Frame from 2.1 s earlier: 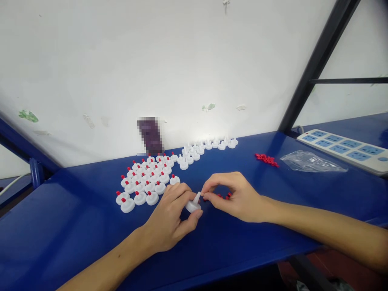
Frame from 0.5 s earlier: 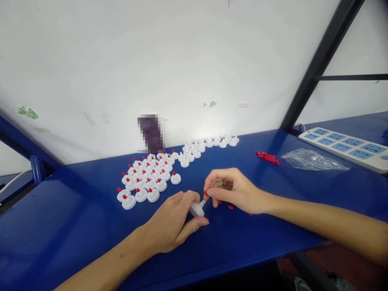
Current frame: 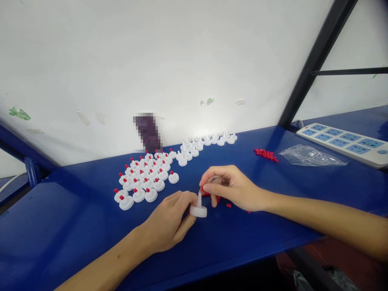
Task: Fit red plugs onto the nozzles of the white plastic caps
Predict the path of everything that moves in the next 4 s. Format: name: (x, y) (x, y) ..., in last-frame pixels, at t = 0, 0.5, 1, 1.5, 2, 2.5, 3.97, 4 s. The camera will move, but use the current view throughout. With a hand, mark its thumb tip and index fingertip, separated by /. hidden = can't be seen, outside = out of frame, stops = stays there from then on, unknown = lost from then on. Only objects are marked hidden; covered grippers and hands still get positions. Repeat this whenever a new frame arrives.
white plastic nozzle cap: (198, 209) (199, 211) (199, 212) (195, 211) (192, 207) (193, 211) (193, 205) (191, 201)
small red plug: (201, 189) (200, 193) (198, 194) (190, 197) stops
left hand: (192, 210)/(195, 211) (191, 212)/(196, 216) (191, 210)/(197, 215) (190, 211)/(194, 192) (190, 207)/(195, 200) (191, 211)/(190, 208) (196, 207)/(203, 188) (197, 206)/(201, 185)
right hand: (201, 188)/(201, 190) (199, 193)/(201, 192) (199, 196)/(198, 195) (205, 224)/(190, 198) (207, 204)/(189, 199) (201, 219)/(202, 207) (202, 216)/(207, 215) (202, 215)/(207, 213)

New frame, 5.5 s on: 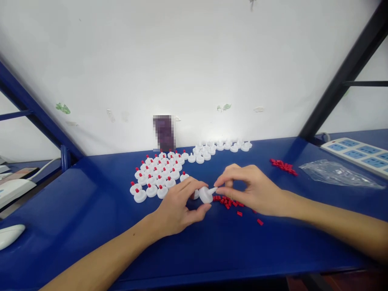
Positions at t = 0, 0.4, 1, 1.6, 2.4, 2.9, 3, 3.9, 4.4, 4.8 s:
white plastic nozzle cap: (206, 195) (215, 210) (211, 197) (213, 195) (212, 199) (218, 218) (218, 219) (209, 219) (211, 226) (210, 228)
small red plug: hidden (227, 180) (233, 185) (229, 192) (228, 191) (226, 200) (226, 201) (210, 202) (212, 210) (212, 213)
left hand: (205, 199)/(207, 185) (213, 217)/(219, 206) (210, 204)/(213, 196) (212, 204)/(216, 189) (217, 209)/(215, 195) (209, 210)/(220, 194) (210, 211)/(224, 194) (200, 217)/(206, 211) (200, 224)/(204, 218) (198, 229)/(202, 218)
right hand: (215, 190)/(214, 187) (227, 178)/(228, 176) (231, 189)/(235, 189) (227, 196)/(229, 196) (226, 195)/(221, 193) (227, 204)/(221, 207) (226, 205)/(225, 211) (221, 203)/(220, 196) (220, 202)/(221, 203) (223, 198)/(220, 197)

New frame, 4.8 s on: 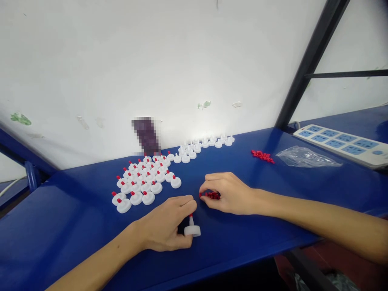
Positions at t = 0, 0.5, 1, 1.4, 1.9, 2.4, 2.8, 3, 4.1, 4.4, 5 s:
white plastic nozzle cap: (192, 230) (192, 234) (186, 221) (198, 206) (200, 202) (202, 208) (204, 214) (200, 216) (182, 202) (179, 194) (178, 192)
small red plug: (191, 215) (191, 219) (189, 203) (199, 190) (201, 190) (202, 194) (203, 200) (200, 200) (180, 196) (179, 194) (176, 188)
small red plug: hidden (205, 180) hidden hidden hidden (217, 174) (217, 174) (217, 174) (217, 177) (216, 175) (212, 175)
left hand: (182, 232)/(183, 221) (185, 236)/(185, 224) (184, 221)/(193, 212) (193, 206)/(202, 192) (192, 202)/(202, 197) (195, 209)/(198, 217) (194, 214)/(197, 225) (194, 213)/(194, 222) (182, 196)/(179, 200) (179, 193)/(183, 190) (172, 154)/(170, 152)
right hand: (205, 196)/(202, 196) (209, 182)/(207, 181) (206, 181)/(206, 176) (196, 211)/(201, 191) (200, 206)/(205, 197) (209, 209)/(208, 204) (212, 213)/(208, 208) (203, 213)/(206, 208) (219, 174)/(221, 177) (219, 177)/(218, 178) (215, 176)/(214, 177)

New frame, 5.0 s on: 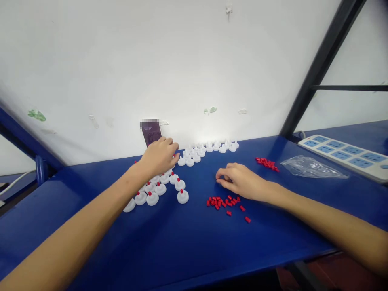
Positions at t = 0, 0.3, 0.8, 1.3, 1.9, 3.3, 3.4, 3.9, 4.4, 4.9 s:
white plastic nozzle cap: (181, 161) (181, 162) (190, 185) (204, 223) (210, 231) (213, 223) (213, 221) (204, 209) (201, 219) (202, 230)
small red plug: (217, 179) (217, 172) (215, 172) (214, 175) (205, 196) (206, 206) (205, 205) (206, 194) (211, 210) (213, 219)
left hand: (178, 157)/(176, 155) (181, 157)/(179, 159) (205, 205)/(206, 212) (202, 226)/(205, 211) (216, 239)/(204, 231) (215, 230)/(205, 211) (216, 227)/(206, 209) (200, 208)/(203, 210) (203, 217)/(199, 228) (205, 225)/(198, 234)
right hand: (219, 181)/(219, 182) (219, 176)/(218, 178) (216, 176)/(217, 177) (219, 178)/(213, 181) (213, 203)/(206, 200) (216, 229)/(206, 211) (217, 228)/(203, 210) (214, 214)/(203, 195) (214, 214)/(205, 210) (214, 220)/(221, 231)

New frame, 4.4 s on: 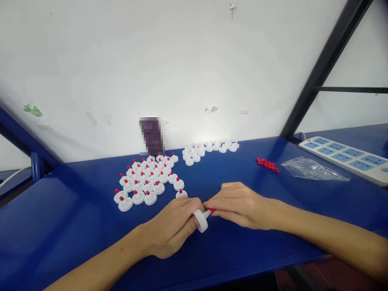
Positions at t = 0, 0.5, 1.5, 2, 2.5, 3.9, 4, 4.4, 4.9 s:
white plastic nozzle cap: (201, 220) (202, 232) (203, 219) (200, 204) (201, 197) (193, 197) (196, 200) (190, 183) (193, 174)
small red plug: (212, 211) (214, 222) (215, 212) (215, 200) (214, 194) (202, 192) (206, 196) (195, 179) (193, 168)
left hand: (204, 218)/(198, 229) (205, 226)/(197, 235) (212, 213)/(204, 232) (206, 200)/(202, 220) (200, 205)/(206, 187) (195, 198)/(198, 195) (197, 201)/(201, 196) (189, 187)/(192, 182) (190, 191)/(191, 192)
right hand: (214, 214)/(205, 210) (214, 221)/(222, 232) (215, 217)/(220, 226) (216, 203)/(208, 198) (213, 198)/(209, 197) (214, 189)/(217, 196) (214, 189)/(217, 198) (213, 187)/(219, 196) (213, 185)/(222, 195)

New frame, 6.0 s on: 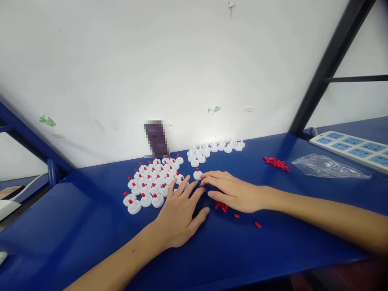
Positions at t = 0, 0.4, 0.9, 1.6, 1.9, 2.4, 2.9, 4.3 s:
white plastic nozzle cap: (198, 175) (181, 171) stops
white plastic nozzle cap: (195, 162) (193, 163) (191, 164) (201, 203) (198, 209) (205, 211) (203, 206) (202, 213)
small red plug: (197, 169) (179, 166) stops
left hand: (206, 209)/(205, 191) (208, 213)/(207, 218) (203, 228)/(187, 232) (203, 204)/(195, 222) (205, 204)/(204, 216) (212, 217)/(212, 213) (210, 213)/(206, 203) (212, 218)/(204, 217)
right hand: (209, 193)/(202, 188) (195, 175)/(186, 176) (194, 161)/(191, 159) (215, 202)/(208, 204) (215, 202)/(206, 198) (219, 201)/(217, 203) (219, 195)/(219, 197) (216, 209)/(214, 207)

